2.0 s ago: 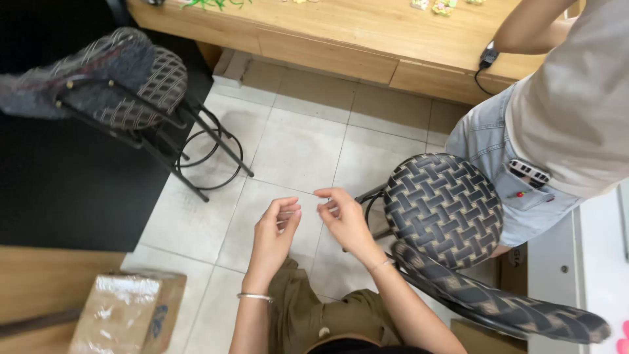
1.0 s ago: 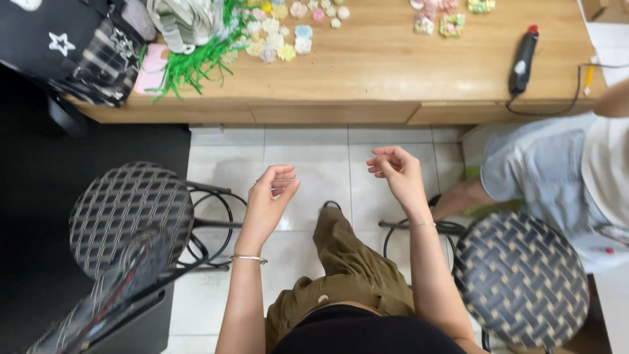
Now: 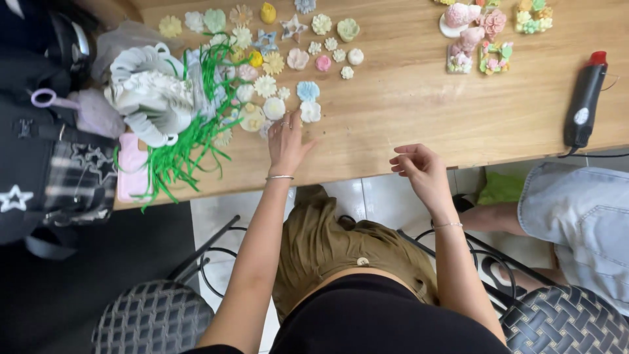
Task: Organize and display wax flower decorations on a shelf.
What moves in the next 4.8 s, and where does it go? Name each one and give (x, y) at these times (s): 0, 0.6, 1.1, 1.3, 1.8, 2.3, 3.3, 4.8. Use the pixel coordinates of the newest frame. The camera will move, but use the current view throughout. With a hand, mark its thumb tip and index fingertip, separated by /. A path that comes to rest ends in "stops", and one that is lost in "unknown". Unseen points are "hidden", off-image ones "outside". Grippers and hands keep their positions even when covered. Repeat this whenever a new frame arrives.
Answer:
white five-petal wax flower: (311, 112) (311, 112) (312, 112) (339, 99) (392, 50) (413, 34) (408, 23) (374, 4)
left hand: (315, 142)/(298, 110) (315, 129)/(306, 92) (322, 122)/(306, 91) (343, 108)/(334, 96) (403, 75)/(395, 13) (421, 66)/outside (420, 48)/outside (346, 3)/outside
right hand: (403, 155)/(396, 152) (363, 138)/(362, 131) (360, 129)/(360, 123) (369, 111)/(360, 108) (423, 61)/(400, 46) (456, 39)/(426, 22) (448, 43)/(420, 17) (443, 44)/(409, 20)

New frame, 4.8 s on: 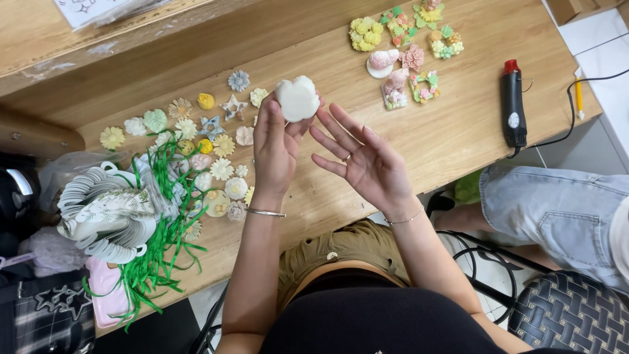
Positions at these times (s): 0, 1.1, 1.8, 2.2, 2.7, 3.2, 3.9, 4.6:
white five-petal wax flower: (297, 98) (349, 125) (344, 129) (348, 128) (350, 128) (354, 122) (392, 111) (386, 127)
left hand: (270, 106)/(290, 86) (363, 145)/(341, 90) (342, 132)/(337, 125) (358, 159)/(330, 85) (359, 142)/(345, 107) (341, 129)/(332, 105) (358, 148)/(335, 103) (393, 159)/(368, 92)
right hand: (367, 129)/(331, 107) (378, 114)/(353, 95) (365, 120)/(338, 106) (376, 114)/(337, 112) (382, 115)/(330, 122) (384, 124)/(358, 107) (423, 91)/(372, 81) (390, 94)/(367, 121)

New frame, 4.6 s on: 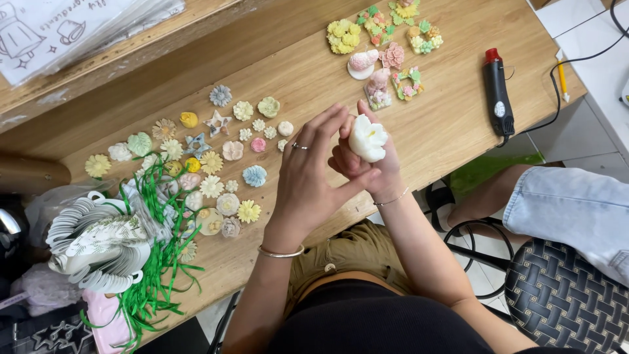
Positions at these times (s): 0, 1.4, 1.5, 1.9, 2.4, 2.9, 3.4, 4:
white five-petal wax flower: (368, 139) (344, 149) (351, 149) (359, 138) (336, 142) (334, 146) (328, 154) (315, 164)
left hand: (376, 174)/(343, 110) (353, 162)/(328, 134) (362, 162)/(335, 134) (367, 159)/(344, 126) (343, 158)/(330, 113) (354, 179)/(316, 111) (342, 179)/(318, 138) (327, 181)/(304, 149)
right hand: (369, 105)/(348, 135) (332, 185)/(349, 124) (345, 176)/(348, 125) (388, 142)/(348, 125) (359, 141)/(348, 110) (372, 126)/(322, 124) (364, 135)/(313, 140) (321, 173)/(327, 159)

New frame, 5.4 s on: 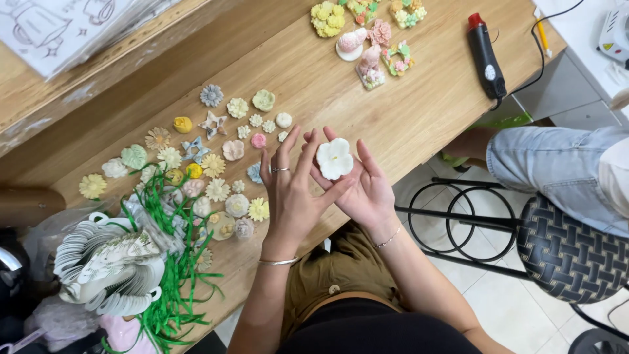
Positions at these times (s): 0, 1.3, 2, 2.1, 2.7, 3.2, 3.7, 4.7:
white five-petal wax flower: (335, 158) (333, 121) outside outside outside outside outside outside
left hand: (351, 183)/(313, 133) (364, 133)/(306, 100) (382, 349)/outside outside outside outside outside outside
right hand: (362, 140)/(324, 129) (343, 76)/(310, 112) (302, 312)/outside outside outside outside outside outside

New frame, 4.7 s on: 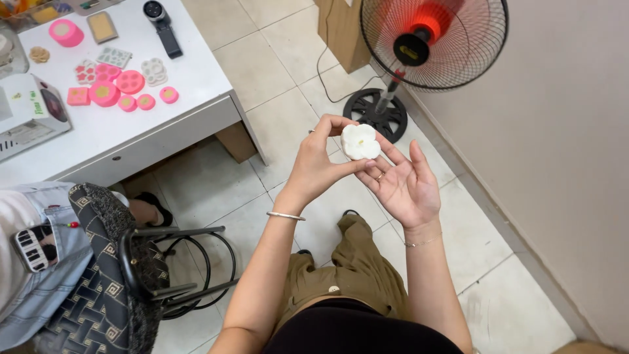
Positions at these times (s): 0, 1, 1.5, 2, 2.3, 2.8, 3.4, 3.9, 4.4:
white five-petal wax flower: (361, 142) (352, 20) outside outside outside outside outside outside outside
left hand: (372, 162)/(352, 127) (370, 25)/(344, 1) outside outside outside outside outside outside outside
right hand: (415, 141)/(371, 133) (396, 3)/(357, 14) outside outside outside outside outside outside outside

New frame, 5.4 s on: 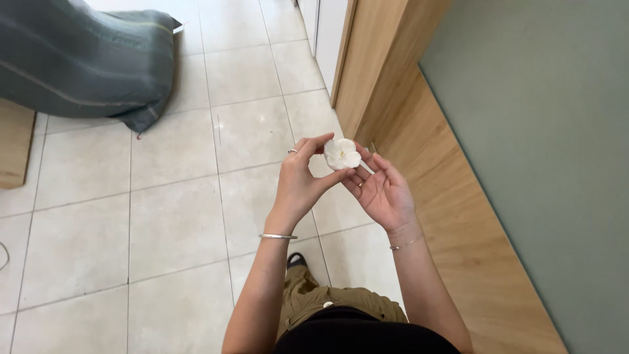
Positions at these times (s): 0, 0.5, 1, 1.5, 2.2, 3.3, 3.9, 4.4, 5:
white five-petal wax flower: (342, 154) (296, 50) outside outside outside outside outside outside hidden
left hand: (351, 172)/(332, 135) (299, 56)/(285, 31) outside outside outside outside outside outside outside
right hand: (379, 155)/(355, 146) (306, 57)/(305, 46) outside outside outside outside outside outside outside

